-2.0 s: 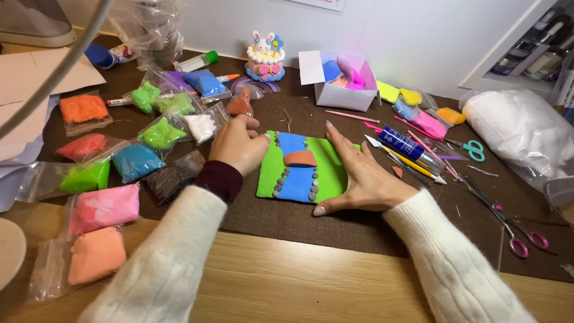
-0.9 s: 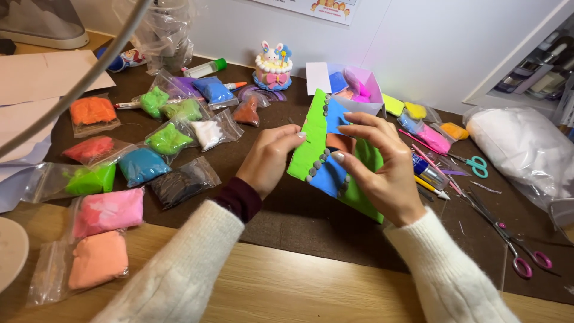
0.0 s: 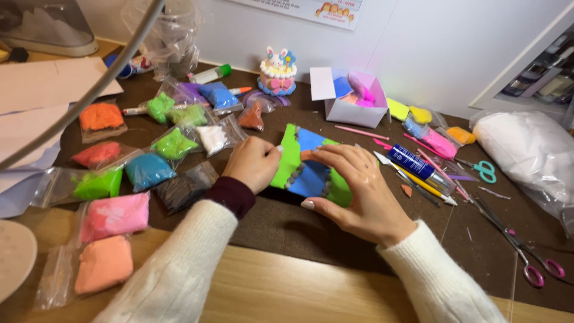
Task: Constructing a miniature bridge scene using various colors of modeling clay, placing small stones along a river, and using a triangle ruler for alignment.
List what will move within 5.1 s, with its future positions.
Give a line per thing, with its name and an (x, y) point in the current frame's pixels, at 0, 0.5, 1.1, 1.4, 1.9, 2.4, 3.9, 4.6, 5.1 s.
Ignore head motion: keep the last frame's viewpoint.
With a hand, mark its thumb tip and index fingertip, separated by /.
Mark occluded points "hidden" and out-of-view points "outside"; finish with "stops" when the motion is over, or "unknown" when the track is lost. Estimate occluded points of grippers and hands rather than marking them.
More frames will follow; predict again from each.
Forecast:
green clay board with river and bridge: (318, 167) (319, 174) (319, 183) stops
left hand: (277, 153)/(276, 169) (267, 160)/(268, 172) (259, 142)/(260, 144) (267, 138)/(265, 136) (319, 151)/(319, 158) (327, 152)/(322, 149) (320, 158)/(321, 158) (259, 165)/(258, 170) (261, 164)/(262, 169)
right hand: (303, 205)/(308, 155) (319, 201)/(328, 144) (325, 212)/(336, 143) (328, 229)/(341, 142) (324, 177)/(330, 146) (323, 173)/(328, 159) (327, 167)/(327, 151) (334, 174)/(329, 160) (330, 176)/(325, 164)

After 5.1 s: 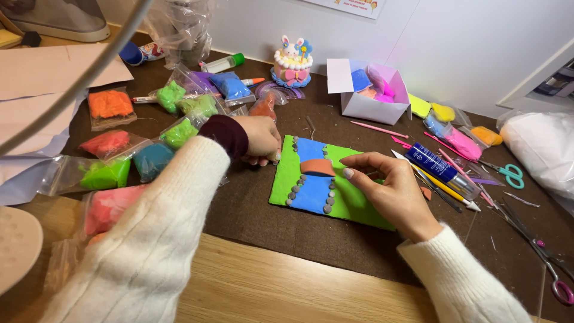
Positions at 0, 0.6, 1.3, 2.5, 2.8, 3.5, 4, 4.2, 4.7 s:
left hand: (273, 159)/(273, 163) (273, 158)/(273, 163) (273, 160)/(273, 162) (273, 158)/(266, 163) (276, 161)/(265, 162) (278, 161)/(267, 161) (281, 156)/(276, 156) (276, 160)/(276, 162) (196, 131)/(179, 112)
right hand: (345, 174)/(341, 161) (343, 173)/(338, 161) (342, 175)/(337, 163) (344, 175)/(337, 162) (356, 169)/(351, 163) (358, 168)/(353, 164) (360, 167)/(354, 163) (358, 168)/(354, 163) (363, 165)/(358, 159)

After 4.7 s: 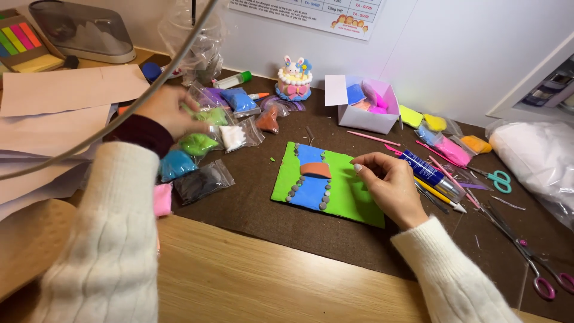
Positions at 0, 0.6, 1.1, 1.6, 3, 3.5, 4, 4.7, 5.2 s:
small bag of light green clay: (197, 143) (284, 142) (343, 164) (361, 156) (349, 174) (349, 182) (346, 181) (340, 182) (330, 161)
left hand: (210, 139)/(196, 123) (278, 156)/(290, 130) (340, 163)/(336, 148) (284, 115)/(285, 116) (355, 162)/(341, 176) (350, 168)/(346, 183) (350, 161)/(342, 175) (354, 149)/(345, 181) (331, 135)/(322, 154)
right hand: (357, 170)/(352, 164) (342, 167)/(335, 156) (362, 160)/(365, 173) (386, 145)/(382, 159) (343, 179)/(350, 185) (342, 174)/(352, 197) (350, 163)/(354, 184) (343, 166)/(348, 180) (343, 145)/(345, 164)

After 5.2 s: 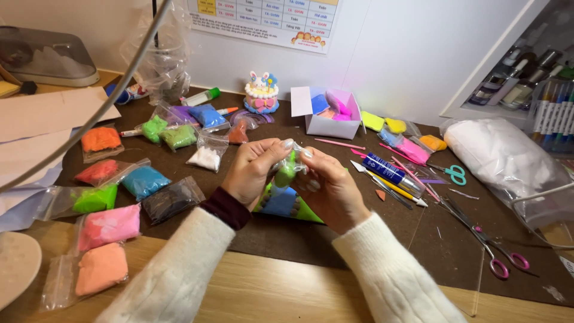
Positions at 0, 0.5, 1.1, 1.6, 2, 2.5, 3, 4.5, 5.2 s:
green clay board with river and bridge: (291, 199) (291, 199) (291, 199) (291, 199) (291, 199) (291, 199) (295, 189) (297, 169) (296, 169)
small bag of light green clay: (287, 168) (286, 161) (290, 170) (215, 134) (170, 153) stops
left hand: (292, 144)/(285, 162) (291, 183)/(296, 148) (289, 184)/(305, 155) (220, 147)/(217, 123) (264, 142)/(266, 139) (299, 166)/(299, 171) (263, 173)/(254, 175) (256, 153)/(254, 151) (255, 149)/(257, 148)
right hand: (302, 153)/(306, 170) (308, 164)/(313, 162) (307, 174)/(305, 173) (324, 152)/(317, 142) (309, 161)/(304, 159) (296, 173)/(298, 159) (317, 157)/(313, 154) (321, 226)/(345, 130) (317, 227)/(341, 130)

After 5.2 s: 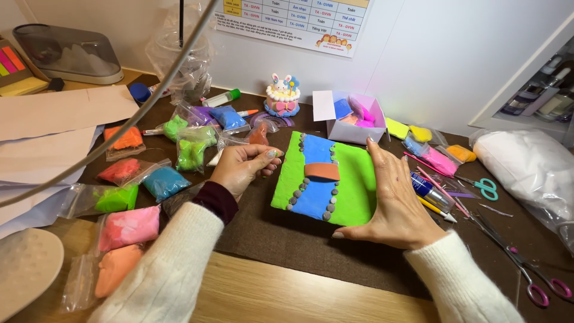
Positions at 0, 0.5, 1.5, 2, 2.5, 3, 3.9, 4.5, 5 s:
left hand: (276, 152)/(278, 151) (277, 158)/(276, 163) (277, 166)/(268, 172) (277, 167)/(275, 171) (273, 164)/(279, 163) (276, 158)/(280, 163) (284, 165)/(281, 164) (283, 162)/(278, 169) (284, 159)/(283, 169)

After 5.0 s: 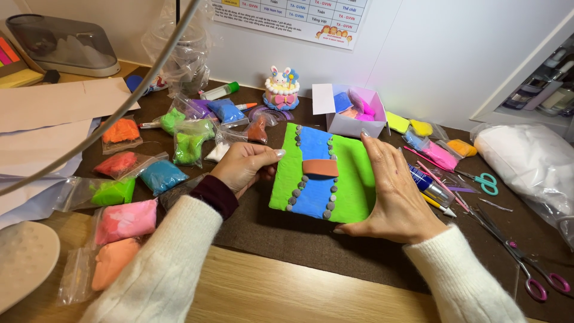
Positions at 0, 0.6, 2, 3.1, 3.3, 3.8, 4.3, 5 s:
green clay board with river and bridge: (326, 174) (326, 176) (329, 170) (332, 173) (328, 181) (323, 190) stops
small bag of light green clay: (188, 148) (188, 148) (188, 148) (188, 148) (188, 148) (188, 148) (188, 148) (257, 155)
left hand: (283, 154)/(282, 163) (282, 153)/(282, 165) (282, 143)/(292, 150) (261, 143)/(257, 144) (256, 151)/(254, 149) (272, 150)/(276, 153) (315, 161)/(308, 178) (258, 138)/(260, 127)
right hand: (338, 233)/(363, 136) (339, 233)/(362, 137) (338, 232)/(367, 133) (342, 228)/(370, 135) (336, 232)/(359, 144) (332, 189)/(332, 164) (310, 183)/(308, 175) (321, 175)/(316, 171)

